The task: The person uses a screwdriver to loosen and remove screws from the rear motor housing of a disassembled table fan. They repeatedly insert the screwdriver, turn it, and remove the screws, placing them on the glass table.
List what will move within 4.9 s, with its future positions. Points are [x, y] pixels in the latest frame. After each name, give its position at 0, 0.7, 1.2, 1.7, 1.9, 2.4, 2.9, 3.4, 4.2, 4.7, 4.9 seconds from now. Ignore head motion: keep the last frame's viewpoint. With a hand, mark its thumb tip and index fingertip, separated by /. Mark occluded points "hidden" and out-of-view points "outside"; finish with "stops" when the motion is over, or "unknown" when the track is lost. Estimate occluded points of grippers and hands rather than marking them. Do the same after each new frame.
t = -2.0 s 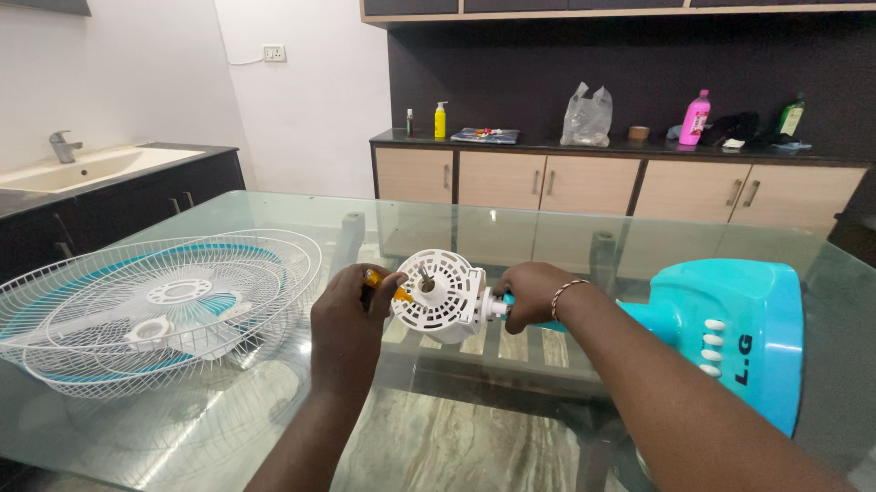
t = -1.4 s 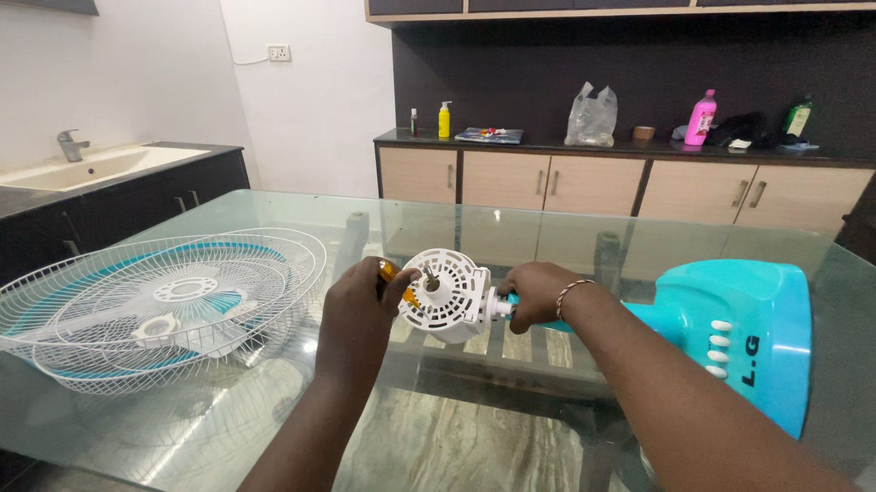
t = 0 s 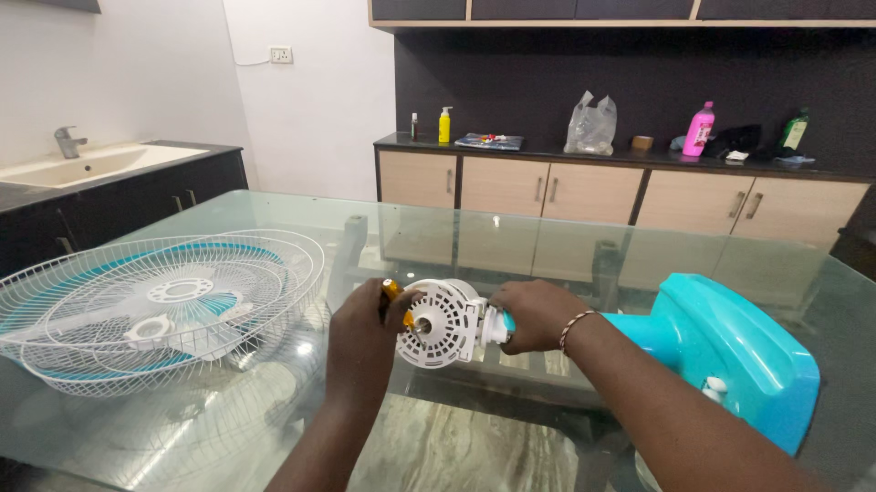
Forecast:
turquoise table fan body with white motor housing: [646, 336] [628, 341] [618, 342] [615, 345] [619, 345] [628, 336] [633, 336] stops
yellow-handled screwdriver: [405, 313] [381, 380] [377, 385] [378, 380] [374, 375] [389, 369] [407, 342] [404, 339] stops
left hand: [412, 293]/[393, 307] [371, 372]/[366, 379] [369, 374]/[367, 383] [368, 369]/[366, 381] [364, 369]/[363, 376] [390, 381]/[375, 368] [411, 348]/[397, 339] [407, 342]/[394, 336] [408, 340]/[393, 332] [405, 337]/[390, 329] [413, 337]/[398, 328]
right hand: [508, 349]/[494, 315] [506, 357]/[492, 319] [445, 410]/[386, 326] [420, 387]/[404, 360] [429, 372]/[410, 354] [447, 326]/[431, 301] [448, 321]/[437, 299] [442, 325]/[430, 302] [443, 323]/[432, 300] [447, 318]/[431, 300] [444, 325]/[432, 304]

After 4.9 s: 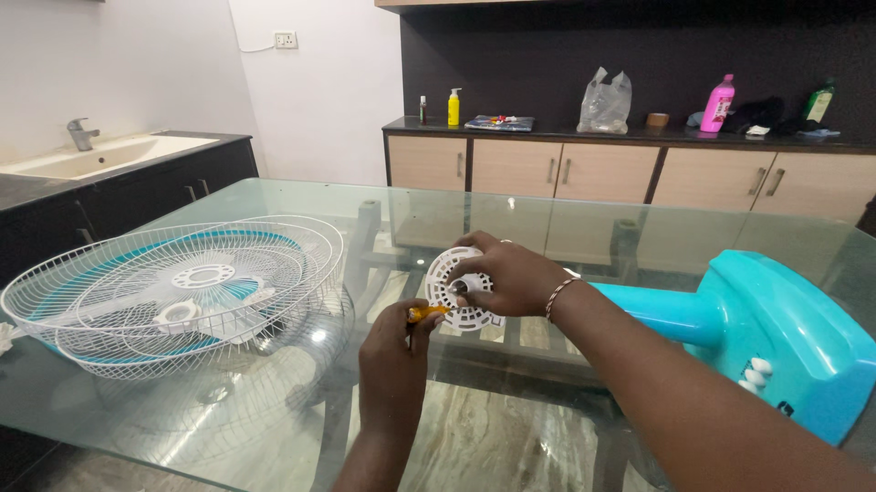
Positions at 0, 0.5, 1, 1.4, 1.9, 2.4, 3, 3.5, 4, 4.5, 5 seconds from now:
yellow-handled screwdriver: [431, 312] [428, 311] [434, 304] [432, 304] [437, 299] [444, 296] [442, 289] [444, 292] [450, 297] [458, 301] [438, 295]
left hand: [436, 315]/[421, 306] [431, 313]/[418, 308] [436, 307]/[425, 302] [436, 309]/[422, 299] [437, 303]/[426, 296] [447, 305]/[441, 291] [436, 270]/[422, 280] [439, 280]/[422, 297] [443, 309]/[441, 297] [463, 310]/[439, 319] [432, 286]/[406, 294]
right hand: [465, 303]/[452, 283] [459, 303]/[454, 286] [463, 290]/[456, 281] [463, 286]/[460, 276] [463, 286]/[461, 275] stops

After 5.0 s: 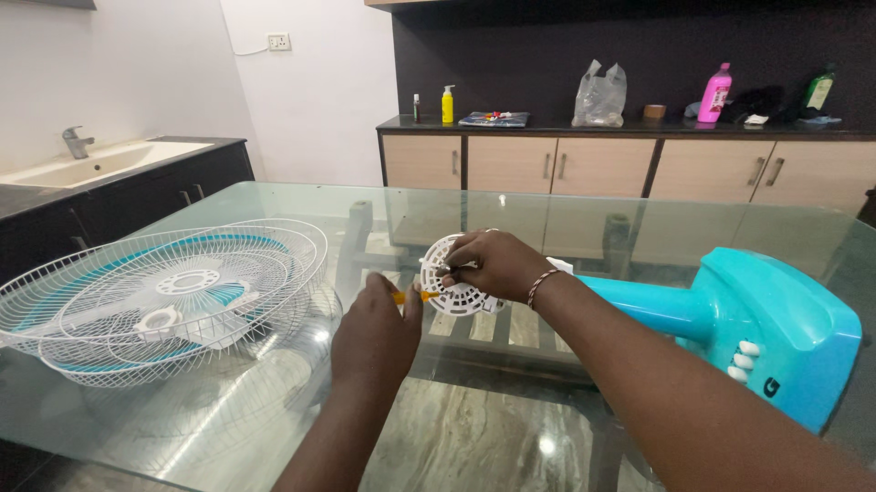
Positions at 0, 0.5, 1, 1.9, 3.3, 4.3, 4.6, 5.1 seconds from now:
yellow-handled screwdriver: [422, 295] [434, 298] [426, 292] [433, 291] [424, 286] [393, 310] [404, 303] hidden
left hand: [415, 286]/[390, 294] [429, 282]/[406, 318] [437, 291]/[409, 296] [432, 286]/[406, 300] [420, 285]/[402, 285] [354, 292]/[370, 309] [376, 299]/[375, 297] [450, 308]/[440, 299]

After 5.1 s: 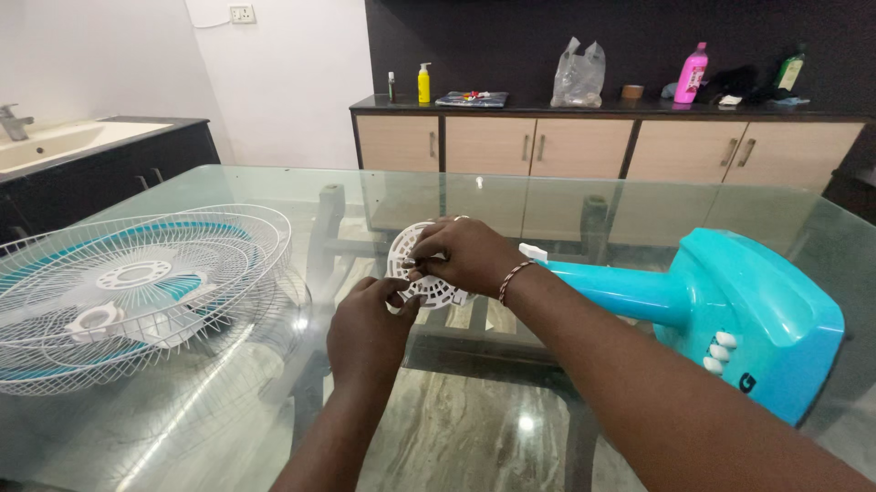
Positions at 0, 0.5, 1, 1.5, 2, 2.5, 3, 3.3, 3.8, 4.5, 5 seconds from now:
turquoise table fan body with white motor housing: [627, 294] [628, 296] [629, 294] [626, 296] [623, 296] [618, 301] [612, 299] stops
yellow-handled screwdriver: hidden hidden hidden [246, 405] [246, 405] [246, 405] [252, 386] [245, 360] [259, 364] [338, 354] [340, 354]
small metal screw: hidden [403, 291] [405, 289] [345, 325] [336, 359] [339, 356] [339, 356] [339, 356] [339, 356] hidden hidden
left hand: [416, 302]/[406, 293] [412, 293]/[406, 293] [415, 294]/[404, 304] [354, 323]/[351, 325] [333, 355]/[336, 353] [328, 342]/[326, 339] [330, 355]/[323, 326] [256, 337]/[245, 329] [252, 346]/[255, 354] [341, 364]/[336, 349] [348, 363]/[342, 350]
right hand: [421, 268]/[414, 260] [418, 272]/[409, 266] [416, 281]/[406, 276] [415, 293]/[403, 288] [420, 315]/[401, 311] [409, 346]/[396, 334] [421, 349]/[393, 322] [426, 345]/[397, 314] [430, 342]/[402, 313] [426, 339]/[410, 290] [424, 340]/[407, 294]

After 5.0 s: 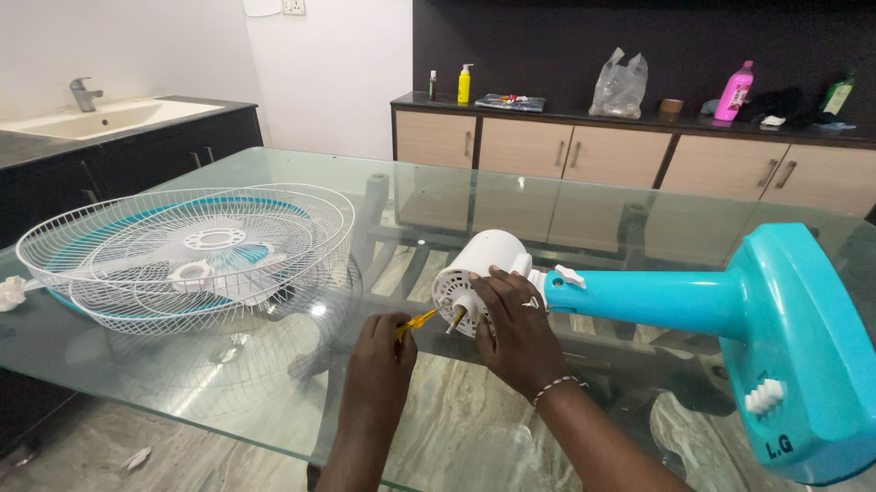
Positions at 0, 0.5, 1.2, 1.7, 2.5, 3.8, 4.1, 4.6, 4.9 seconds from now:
left hand: [410, 335]/[405, 323] [410, 332]/[406, 321] [414, 335]/[409, 321] [431, 341]/[422, 325] [424, 312]/[418, 335] [432, 323]/[415, 303] [425, 320]/[397, 309] [420, 329]/[414, 313] [438, 332]/[428, 322]
right hand: [481, 322]/[473, 276] [481, 321]/[473, 278] [481, 321]/[472, 277] [461, 254]/[453, 238] [456, 265]/[452, 265] [460, 254]/[454, 256] [488, 230]/[466, 238] [473, 243]/[467, 245] [464, 251]/[465, 252]

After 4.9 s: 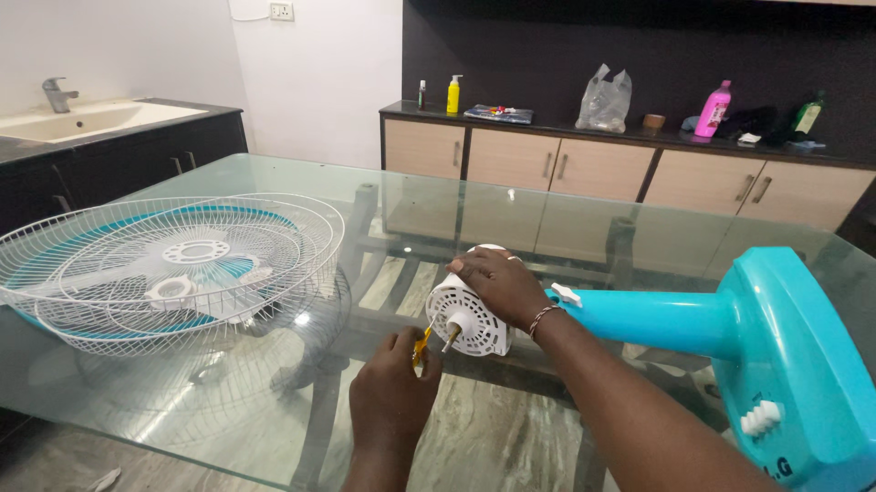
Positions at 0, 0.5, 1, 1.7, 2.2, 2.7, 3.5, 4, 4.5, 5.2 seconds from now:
yellow-handled screwdriver: [423, 342] [427, 346] [429, 336] [425, 331] [432, 331] [434, 310] [456, 324] [417, 317] [418, 341] [419, 337]
left hand: [429, 349]/[419, 340] [434, 354]/[424, 347] [430, 344]/[417, 353] [427, 337]/[411, 329] [420, 326]/[409, 344] [444, 326]/[430, 310] [446, 330]/[440, 319] [407, 336]/[402, 326] [415, 352]/[405, 348] [417, 350]/[408, 346]

